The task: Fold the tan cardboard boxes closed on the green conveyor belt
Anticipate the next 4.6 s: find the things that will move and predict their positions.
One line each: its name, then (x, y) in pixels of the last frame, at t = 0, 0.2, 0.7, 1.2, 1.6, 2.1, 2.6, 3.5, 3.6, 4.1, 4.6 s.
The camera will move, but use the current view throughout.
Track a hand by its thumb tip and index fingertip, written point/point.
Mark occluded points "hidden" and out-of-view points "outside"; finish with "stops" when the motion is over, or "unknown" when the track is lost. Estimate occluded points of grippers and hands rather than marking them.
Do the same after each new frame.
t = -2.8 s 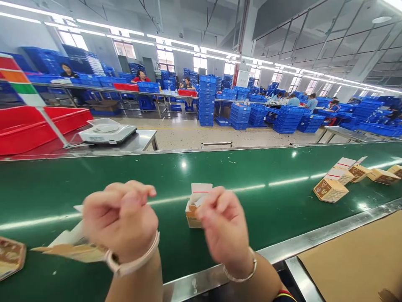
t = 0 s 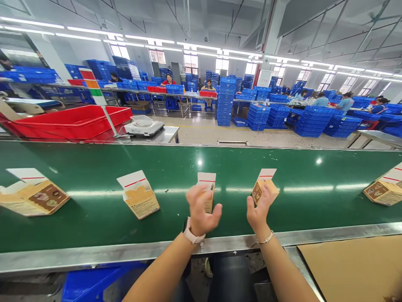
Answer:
tan cardboard box: (207, 195) (208, 197) (218, 195) (228, 196) (267, 195) stops
tan cardboard box: (141, 200) (141, 200) (141, 200) (141, 200) (141, 200) (192, 191) (204, 193) (222, 191) stops
tan cardboard box: (38, 197) (38, 197) (38, 197) (38, 197) (38, 197) (38, 197) (38, 197) (130, 189) (151, 193) (176, 203) (195, 203)
left hand: (218, 201)/(213, 188) (195, 189)/(201, 182) (223, 196)/(225, 191) (229, 189)/(223, 180) (227, 188)/(223, 184) (192, 197)/(189, 184) (204, 185)/(199, 179) (153, 185)/(123, 176) (172, 190)/(148, 178) (187, 191)/(187, 199) (204, 193)/(202, 188)
right hand: (250, 196)/(260, 185) (217, 201)/(218, 184) (223, 193)/(221, 197) (232, 187)/(237, 184) (245, 192)/(256, 188) (193, 196)/(192, 185) (206, 184)/(209, 181) (186, 207)/(188, 193) (178, 210)/(178, 192) (193, 190)/(194, 197) (199, 193)/(203, 187)

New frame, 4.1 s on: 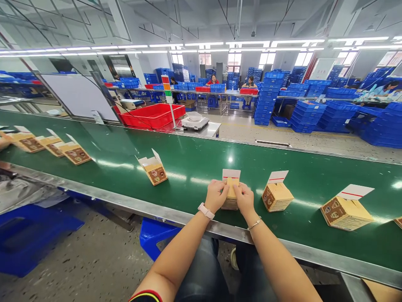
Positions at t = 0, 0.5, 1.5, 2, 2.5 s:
tan cardboard box: (231, 193) (241, 198) (261, 201) stops
tan cardboard box: (155, 170) (155, 170) (204, 184) (216, 190) (225, 194)
left hand: (228, 185)/(227, 192) (242, 191)/(240, 186) (209, 190)/(199, 176) (213, 184)/(203, 173) (224, 189)/(220, 178)
right hand: (233, 185)/(233, 193) (237, 190)/(242, 185) (206, 202)/(206, 184) (217, 189)/(219, 193) (225, 189)/(235, 181)

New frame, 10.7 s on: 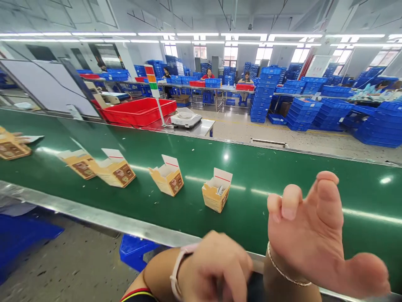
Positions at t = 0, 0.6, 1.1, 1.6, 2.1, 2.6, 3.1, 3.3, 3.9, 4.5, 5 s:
tan cardboard box: (216, 194) (229, 194) (238, 198) (373, 240) stops
tan cardboard box: (168, 179) (168, 179) (168, 179) (168, 179) (168, 179) (222, 190) (233, 191) (237, 190) (248, 190) (266, 194) (320, 221)
tan cardboard box: (115, 171) (115, 171) (115, 171) (115, 171) (115, 171) (115, 171) (115, 171) (115, 171) (115, 171) (115, 171) (208, 193)
right hand: (371, 243)/(316, 182) (229, 201)/(230, 189) (240, 189)/(245, 181) (259, 198)/(270, 191) (229, 205)/(233, 191) (224, 193)/(224, 185) (236, 181)/(241, 183) (240, 184)/(246, 182) (234, 198)/(245, 186) (242, 205)/(252, 187) (214, 196)/(215, 185)

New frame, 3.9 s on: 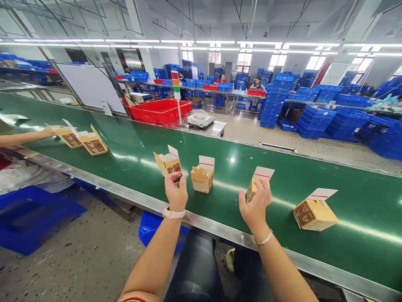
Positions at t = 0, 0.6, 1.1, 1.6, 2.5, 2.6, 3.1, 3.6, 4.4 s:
tan cardboard box: (256, 186) (272, 190) (317, 206) stops
tan cardboard box: (203, 177) (203, 177) (224, 183) (234, 189) (254, 192) stops
tan cardboard box: (169, 164) (169, 164) (169, 164) (169, 164) (209, 178) (212, 178) (221, 182) (231, 186) (326, 217)
left hand: (183, 177)/(178, 176) (183, 197)/(181, 196) (222, 187)/(225, 183) (235, 183)/(229, 178) (203, 167)/(207, 169) (209, 171)/(210, 170) (222, 177)/(215, 169) (229, 174)/(222, 170) (224, 211)/(221, 211)
right hand: (243, 193)/(253, 183) (248, 202)/(259, 187) (224, 190)/(225, 181) (235, 182)/(242, 178) (208, 189)/(211, 176) (207, 187)/(209, 176) (223, 177)/(226, 175) (239, 176)/(239, 180) (302, 202)/(287, 232)

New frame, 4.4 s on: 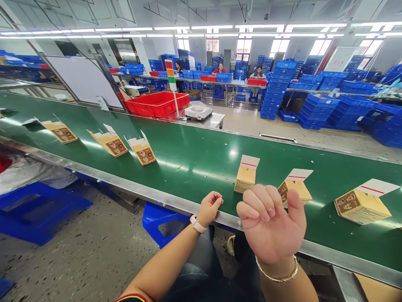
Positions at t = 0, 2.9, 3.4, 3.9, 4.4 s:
left hand: (223, 200)/(220, 201) (218, 195)/(216, 198) (242, 202)/(247, 187) (251, 206)/(250, 191) (219, 201)/(208, 221)

